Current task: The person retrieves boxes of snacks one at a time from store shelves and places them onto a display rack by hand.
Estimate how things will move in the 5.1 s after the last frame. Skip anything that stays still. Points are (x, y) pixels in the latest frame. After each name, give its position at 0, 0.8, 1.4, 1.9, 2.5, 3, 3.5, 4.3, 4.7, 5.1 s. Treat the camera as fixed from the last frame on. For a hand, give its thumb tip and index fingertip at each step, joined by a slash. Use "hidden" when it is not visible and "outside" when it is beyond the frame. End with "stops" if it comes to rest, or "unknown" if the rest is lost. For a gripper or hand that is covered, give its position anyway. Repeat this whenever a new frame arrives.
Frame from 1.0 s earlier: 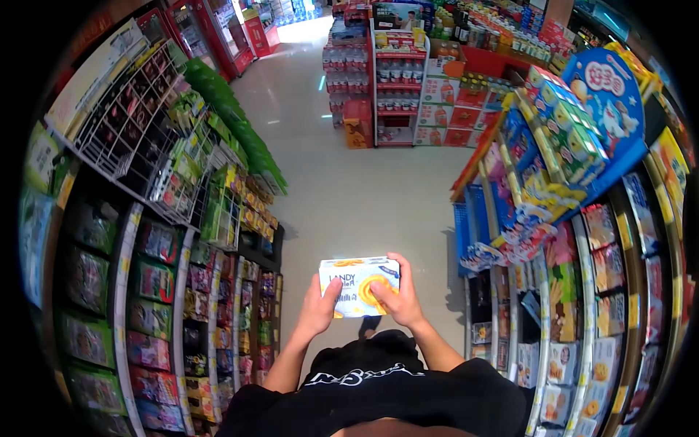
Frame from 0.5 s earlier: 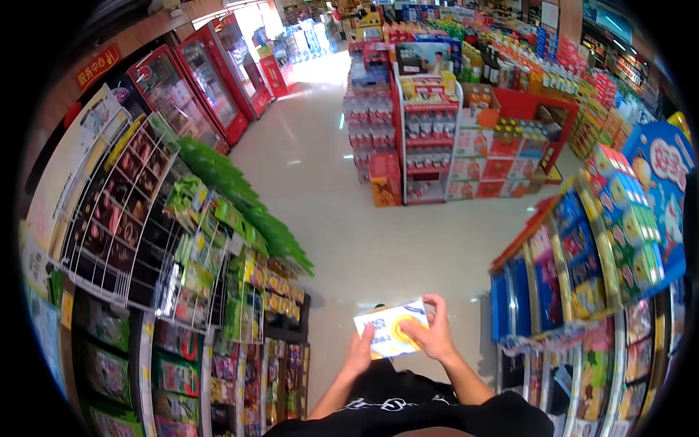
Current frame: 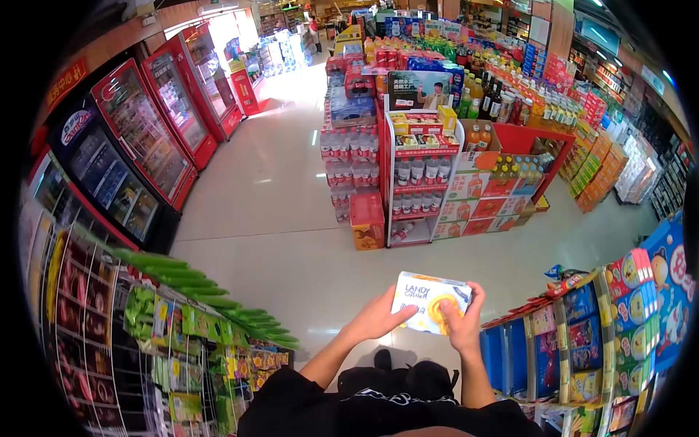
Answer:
light blue Landy Castle butter cookie box: (430, 304) (406, 174) (420, 135) (413, 121) (428, 114) (430, 114) (430, 114) hidden hidden hidden
left hand: (414, 309)/(408, 290) (399, 171)/(393, 173) (415, 133)/(401, 122) (407, 121)/(395, 110) (421, 116)/(413, 107) (422, 118)/(413, 108) (460, 197)/(469, 183) (446, 418)/(465, 423) outside outside
right hand: (443, 303)/(466, 284) (417, 159)/(426, 151) (427, 131)/(434, 128) (422, 112)/(427, 114) (434, 112)/(442, 114) (436, 120)/(447, 122) (470, 212)/(484, 220) (447, 423)/(448, 436) outside outside

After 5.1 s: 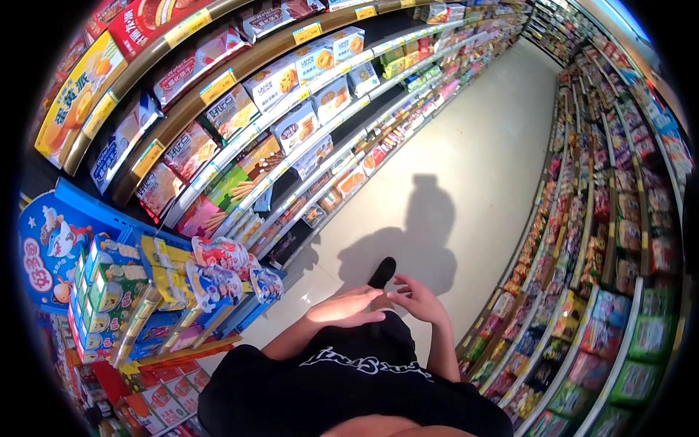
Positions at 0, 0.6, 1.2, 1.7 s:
left hand: (383, 318)/(381, 293) (403, 138)/(382, 124) (359, 45)/(335, 38) (367, 48)/(352, 40)
right hand: (389, 295)/(396, 276) (419, 142)/(416, 129) (391, 56)/(384, 44) (372, 39)/(361, 31)

